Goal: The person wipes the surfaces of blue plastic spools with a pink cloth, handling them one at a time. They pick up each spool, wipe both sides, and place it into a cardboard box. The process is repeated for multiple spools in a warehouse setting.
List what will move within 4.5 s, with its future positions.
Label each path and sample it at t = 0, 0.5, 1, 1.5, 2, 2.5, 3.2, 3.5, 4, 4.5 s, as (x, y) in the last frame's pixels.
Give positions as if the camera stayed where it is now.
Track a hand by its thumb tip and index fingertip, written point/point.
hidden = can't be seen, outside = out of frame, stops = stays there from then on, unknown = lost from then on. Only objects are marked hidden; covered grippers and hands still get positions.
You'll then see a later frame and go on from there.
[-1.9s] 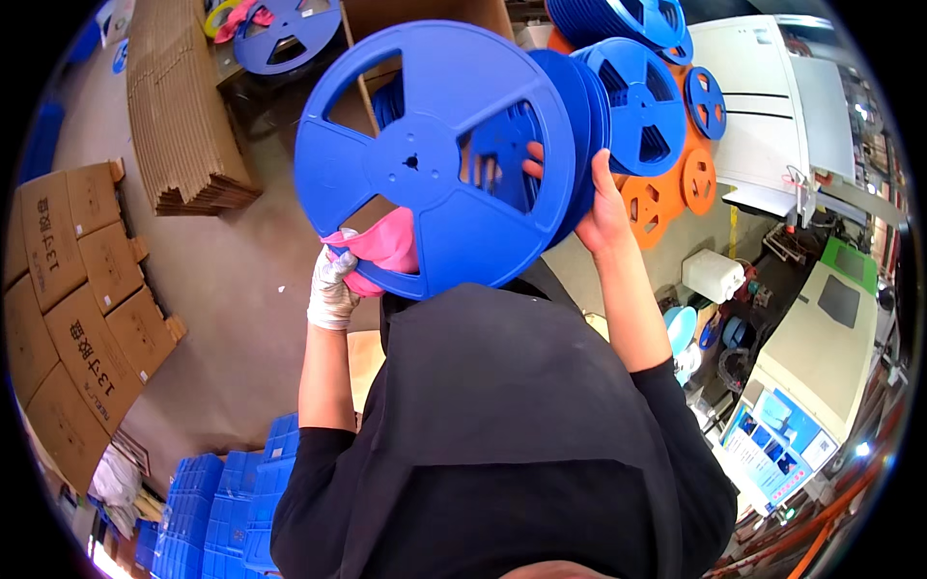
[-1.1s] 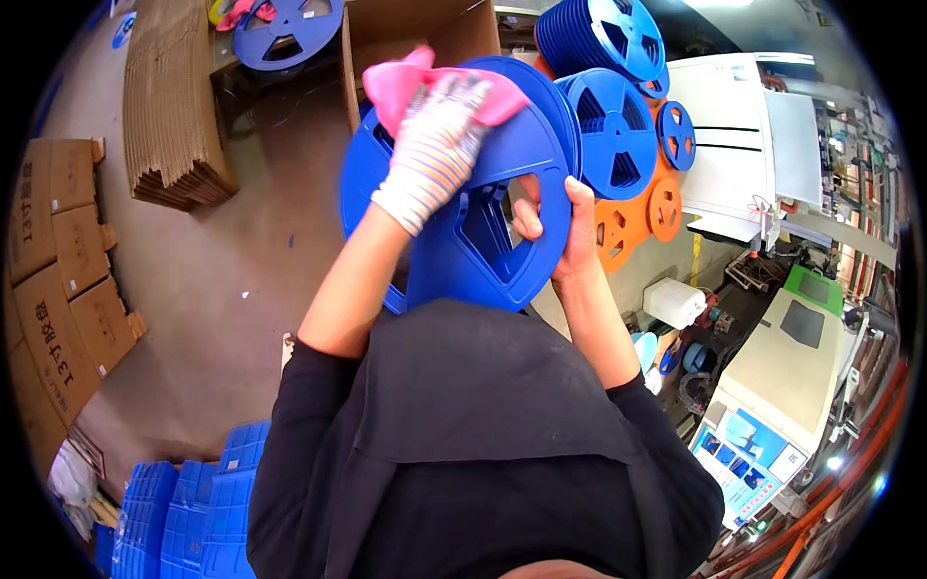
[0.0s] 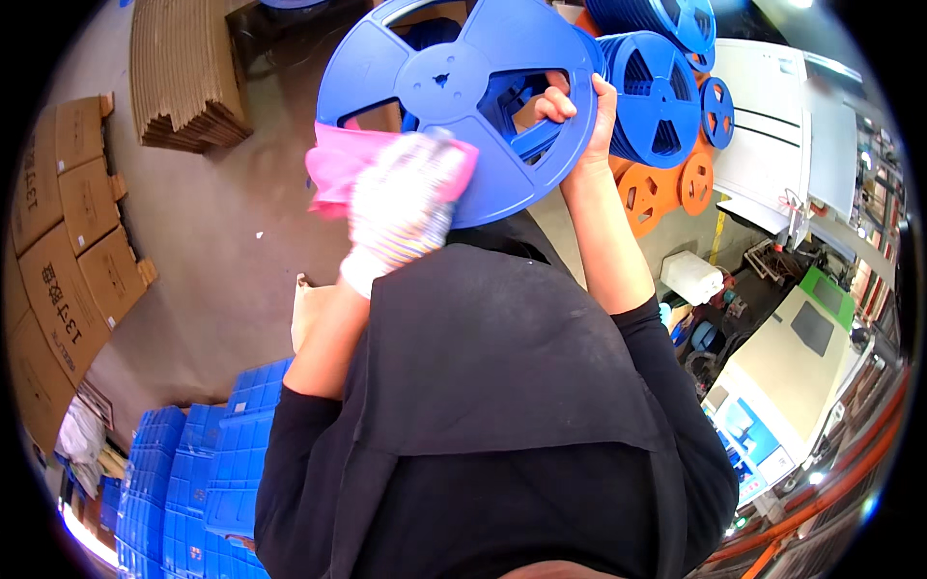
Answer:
pink cloth: (369, 166) (374, 196) (356, 204) (328, 207) (421, 120) (412, 205) (480, 102) (497, 115) (395, 127) (403, 198)
blue plastic spool: (445, 87) (437, 72) (472, 88) (382, 73) (462, 53) hidden hidden hidden hidden hidden
blue plastic spool: hidden hidden hidden (550, 122) (563, 192) (567, 118) (509, 139) (524, 132) (533, 76) (446, 62)
blue plastic spool: hidden hidden hidden (580, 118) (587, 187) hidden hidden hidden hidden (606, 98)
left hand: (439, 186)/(459, 155) (473, 201)/(505, 175) (318, 149)/(352, 132) (288, 166)/(290, 141) (437, 79)/(424, 58) (409, 222)/(411, 211) (484, 134)/(487, 110) (468, 128)/(471, 102) (405, 162)/(442, 124) (384, 166)/(388, 144)
right hand: (601, 76)/(569, 69) (604, 57)/(565, 48) (638, 92)/(605, 64) (585, 118)/(564, 126) (600, 195)/(585, 197) (672, 181)/(648, 177) (634, 175)/(609, 184) (648, 165)/(618, 173) (676, 123)/(647, 117) (672, 102)/(631, 97)

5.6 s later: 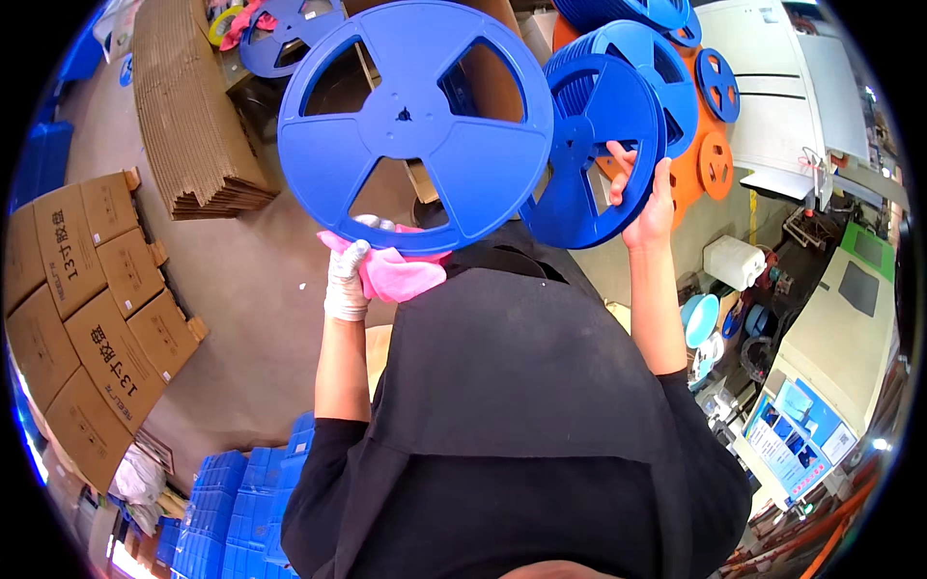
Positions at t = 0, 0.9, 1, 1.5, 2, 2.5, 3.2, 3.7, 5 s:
pink cloth: (395, 272) (447, 162) (446, 156) (408, 145) (393, 154) (445, 241) (414, 244) (392, 254) (412, 168)
blue plastic spool: (407, 117) (456, 82) (466, 81) hidden hidden hidden hidden hidden hidden
blue plastic spool: (587, 148) (603, 159) (607, 158) (560, 119) (542, 103) (482, 93) (464, 109) (462, 116) (475, 100)
left hand: (366, 245)/(370, 218) (440, 136)/(426, 120) (447, 132)/(429, 114) (418, 176)/(447, 139) (433, 182)/(450, 159) (419, 197)/(426, 185) (390, 202)/(398, 183) (365, 203)/(383, 181) (427, 157)/(389, 112)
right hand: (671, 160)/(631, 153) (687, 194)/(650, 181) (692, 197)/(656, 184) (690, 167)/(672, 173) (702, 135)/(658, 120) (676, 156)/(656, 136) (576, 174)/(590, 114) (554, 220)/(554, 175) (592, 100)/(543, 131)

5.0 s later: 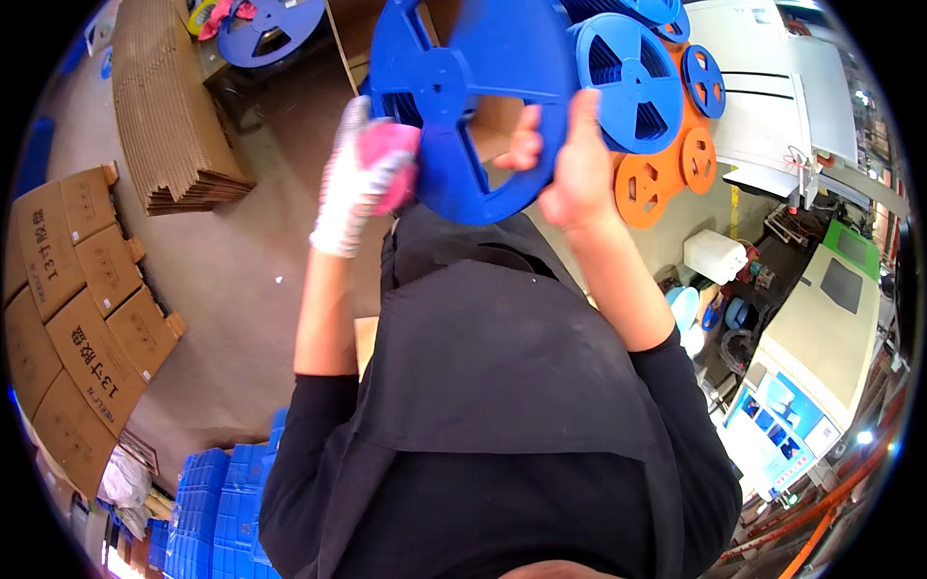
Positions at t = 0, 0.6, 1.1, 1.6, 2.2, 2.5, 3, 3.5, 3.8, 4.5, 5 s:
pink cloth: (388, 159) (493, 177) (498, 159) (498, 152) (374, 170) (346, 162) (379, 220) (437, 128) (444, 152) (425, 168) (425, 171)
blue plastic spool: (456, 90) (414, 125) (423, 111) (434, 107) (473, 66) (496, 59) (443, 113) (452, 88) (458, 62) hidden hidden
left hand: (404, 148)/(367, 102) (406, 175)/(475, 154) (417, 145)/(478, 138) (425, 140)/(480, 126) (389, 164)/(382, 152) (388, 154)/(380, 146) (355, 174)/(359, 152) (457, 107)/(444, 93) (444, 143)/(418, 137) (436, 176)/(420, 165) (432, 180)/(419, 168)
right hand: (578, 93)/(525, 124) (641, 109)/(625, 83) (594, 106)/(551, 94) (589, 109)/(544, 97) (624, 101)/(576, 82) (632, 107)/(604, 81) (567, 137)/(524, 132) (514, 159)/(506, 159) (458, 108)/(459, 93) (452, 108)/(447, 99) (440, 109)/(440, 91)

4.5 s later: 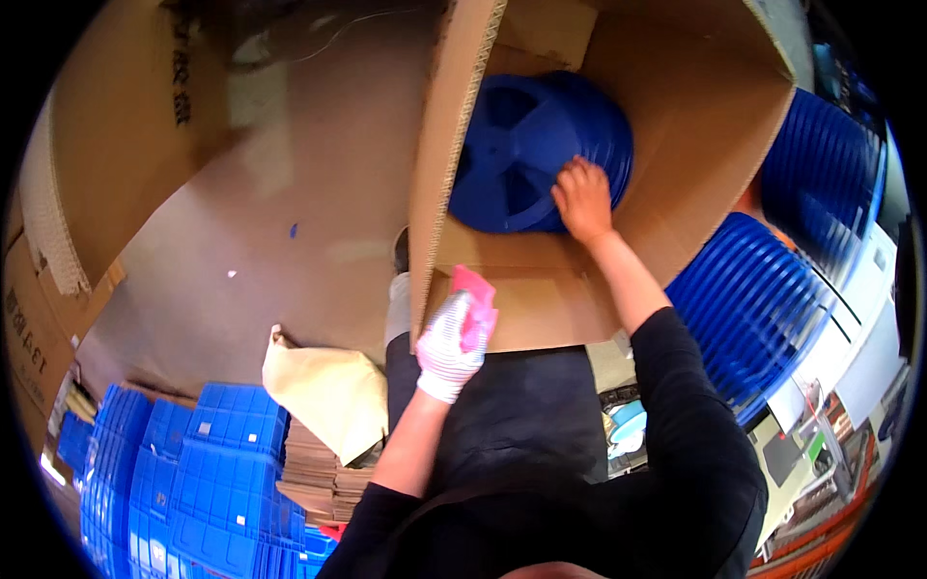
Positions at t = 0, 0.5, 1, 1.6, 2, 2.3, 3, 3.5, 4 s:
pink cloth: (472, 304) (470, 307) (436, 381) (392, 368) (316, 342) (369, 380) (428, 408) (398, 331) (419, 373)
blue plastic spool: outside outside outside hidden (559, 573) (459, 560) (457, 524) (486, 492) (472, 439)
left hand: (483, 324)/(468, 298) (474, 324)/(463, 299) (437, 392)/(423, 377) (386, 361)/(377, 341) (318, 330)/(321, 300) (395, 381)/(419, 366) (441, 416)/(453, 404) (429, 331)/(433, 303) (444, 370)/(443, 335)
right hand: (544, 187)/(545, 169) (529, 183)/(543, 156) (310, 2)/outside (860, 425)/(817, 370) (572, 533)/(553, 527) (442, 543)/(435, 531) (425, 517)/(426, 506) (465, 483)/(458, 471) (458, 420)/(459, 432)

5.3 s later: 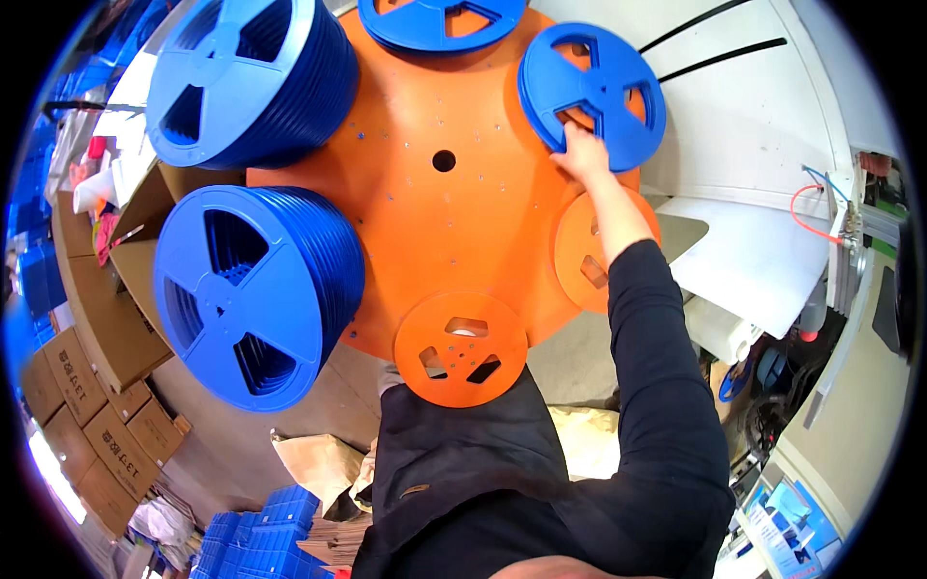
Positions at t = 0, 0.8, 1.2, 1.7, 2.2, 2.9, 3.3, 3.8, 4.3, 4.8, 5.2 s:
pink cloth: hidden (289, 434) (283, 433) (367, 545) (350, 488) (382, 482) (351, 478) (276, 499) (223, 526) (214, 527) (216, 513)
blue plastic spool: (594, 93) (456, 500) (422, 578) outside (431, 512) (407, 505) hidden hidden hidden hidden hidden
blue plastic spool: hidden (435, 427) (413, 532) (496, 569) outside (363, 570) (380, 571) (357, 574) (264, 564) (255, 569) (266, 577)
left hand: (367, 508)/(364, 505) (288, 431)/(282, 414) (282, 437)/(277, 414) (357, 548)/(381, 523) (368, 485)/(374, 479) (402, 492)/(398, 479) (372, 483)/(375, 471) (280, 503)/(288, 486) (199, 520)/(212, 508) (196, 521)/(206, 511) (223, 523)/(225, 510)
right hand: (557, 151)/(571, 131) (609, 557)/(572, 546) outside outside outside outside/(337, 577) outside outside outside outside outside

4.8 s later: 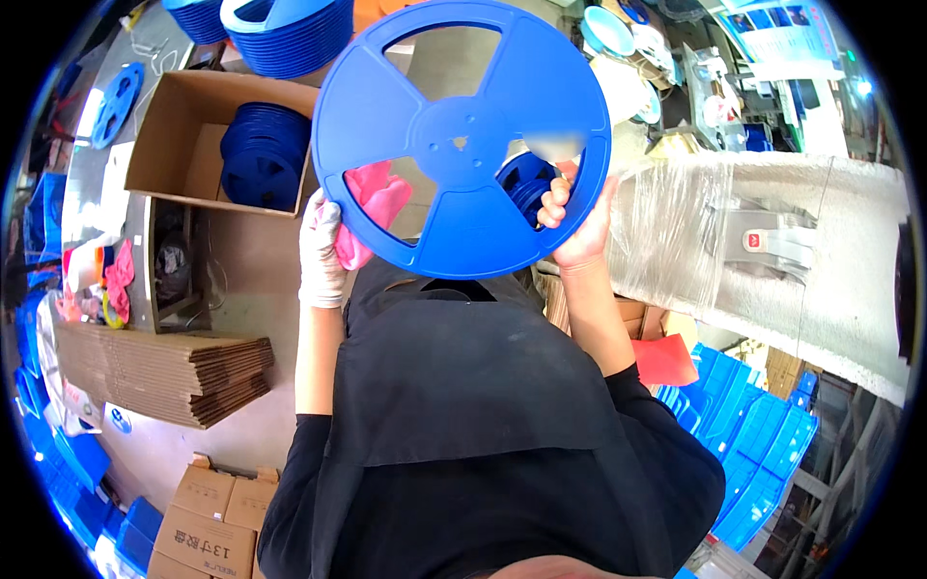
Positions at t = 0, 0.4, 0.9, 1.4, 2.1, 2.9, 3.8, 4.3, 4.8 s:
pink cloth: (369, 206) (362, 205) (460, 207) (438, 266) (451, 234) (425, 277) (401, 247) (418, 183) (458, 279)
blue plastic spool: (461, 142) (484, 137) (504, 149) (504, 187) (481, 176) (471, 205) (439, 180) (463, 169) (467, 183)
left hand: (334, 201)/(341, 179) (379, 189)/(368, 174) (466, 238)/(476, 206) (455, 253)/(473, 234) (466, 238)/(450, 182) (423, 260)/(432, 239) (402, 196)/(403, 179) (428, 109)/(435, 125) (473, 241)/(476, 231)
right hand: (620, 179)/(556, 159) (596, 157)/(544, 149) (549, 144)/(501, 153) (544, 173)/(527, 170) (481, 217)/(486, 184) (533, 222)/(519, 261) (548, 191)/(503, 155) (496, 246)/(503, 206) (495, 225)/(479, 218)

